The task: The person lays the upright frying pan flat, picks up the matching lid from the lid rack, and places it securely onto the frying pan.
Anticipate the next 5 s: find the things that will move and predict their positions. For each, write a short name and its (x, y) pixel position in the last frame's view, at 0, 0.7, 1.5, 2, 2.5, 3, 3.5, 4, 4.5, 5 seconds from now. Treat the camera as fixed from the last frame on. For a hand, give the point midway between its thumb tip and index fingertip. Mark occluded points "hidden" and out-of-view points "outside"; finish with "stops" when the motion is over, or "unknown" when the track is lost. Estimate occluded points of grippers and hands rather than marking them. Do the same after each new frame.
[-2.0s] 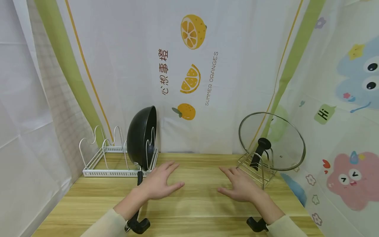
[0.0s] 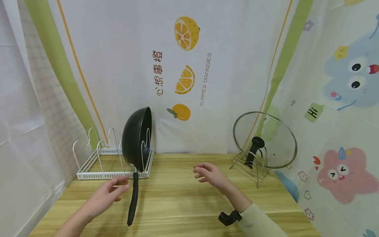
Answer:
left hand: (126, 182) (129, 192) (136, 197) (138, 199) (141, 201) stops
right hand: (192, 169) (184, 169) (173, 171) (166, 173) (158, 174) (153, 173) (146, 173) (135, 175) (129, 175) (126, 173)

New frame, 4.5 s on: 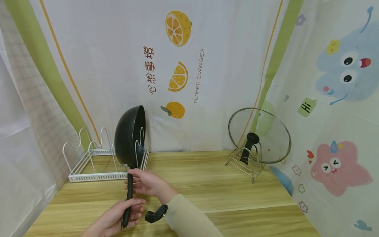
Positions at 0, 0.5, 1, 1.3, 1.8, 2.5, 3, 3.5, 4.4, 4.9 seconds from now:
left hand: (140, 203) (137, 202) (133, 201) (134, 200) (132, 202) stops

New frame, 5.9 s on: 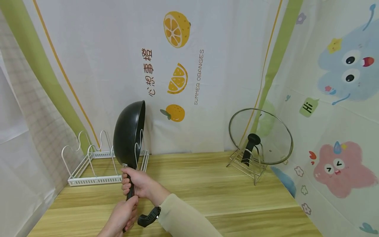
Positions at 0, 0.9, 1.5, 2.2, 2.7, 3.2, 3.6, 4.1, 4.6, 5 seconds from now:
black frying pan: (129, 136) (126, 132) (126, 129) (125, 127) (124, 125) (123, 122) (123, 120) (123, 118) (125, 116) (126, 115)
right hand: (121, 175) (118, 172) (117, 171) (116, 170) (114, 168) (114, 167) (113, 166) (113, 165) (115, 165) (116, 164)

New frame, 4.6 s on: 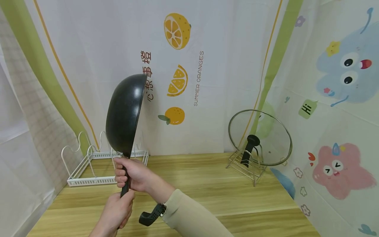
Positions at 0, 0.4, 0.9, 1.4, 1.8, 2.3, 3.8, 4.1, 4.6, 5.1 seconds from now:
black frying pan: (125, 117) (126, 116) (129, 116) (134, 114) (139, 114) (142, 115) (154, 121) (155, 122) (158, 124) (161, 126)
left hand: (128, 202) (128, 201) (130, 202) (132, 202) (133, 201) (133, 201) (134, 198) stops
right hand: (115, 165) (115, 165) (117, 164) (122, 162) (126, 162) (128, 162) (135, 160) (137, 159) (138, 158) (141, 159)

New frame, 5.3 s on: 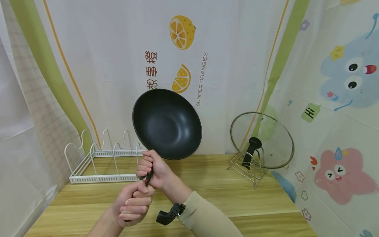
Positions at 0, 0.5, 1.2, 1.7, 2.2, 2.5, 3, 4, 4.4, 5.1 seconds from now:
black frying pan: (166, 127) (168, 129) (174, 133) (177, 134) (179, 136) (182, 138) (184, 140) (188, 144) (189, 148) (191, 152)
left hand: (137, 194) (139, 194) (144, 193) (145, 193) (148, 193) (149, 193) (152, 194) (158, 196) (159, 197) (161, 201)
right hand: (145, 158) (148, 159) (154, 159) (156, 160) (159, 161) (160, 161) (163, 163) (167, 167) (169, 169) (170, 172)

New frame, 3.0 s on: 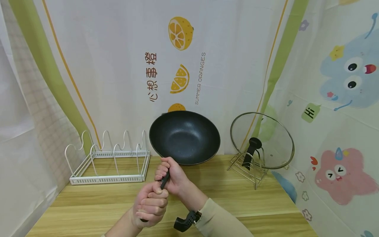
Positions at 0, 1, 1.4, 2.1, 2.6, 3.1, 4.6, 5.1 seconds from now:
black frying pan: (184, 140) (187, 145) (189, 148) (190, 152) (191, 153) (191, 156) (190, 162) (190, 163)
left hand: (151, 195) (157, 197) (159, 198) (160, 201) (161, 202) (162, 205) (163, 208) (163, 210)
right hand: (163, 164) (167, 168) (168, 170) (170, 173) (171, 175) (171, 177) (172, 182) (171, 184)

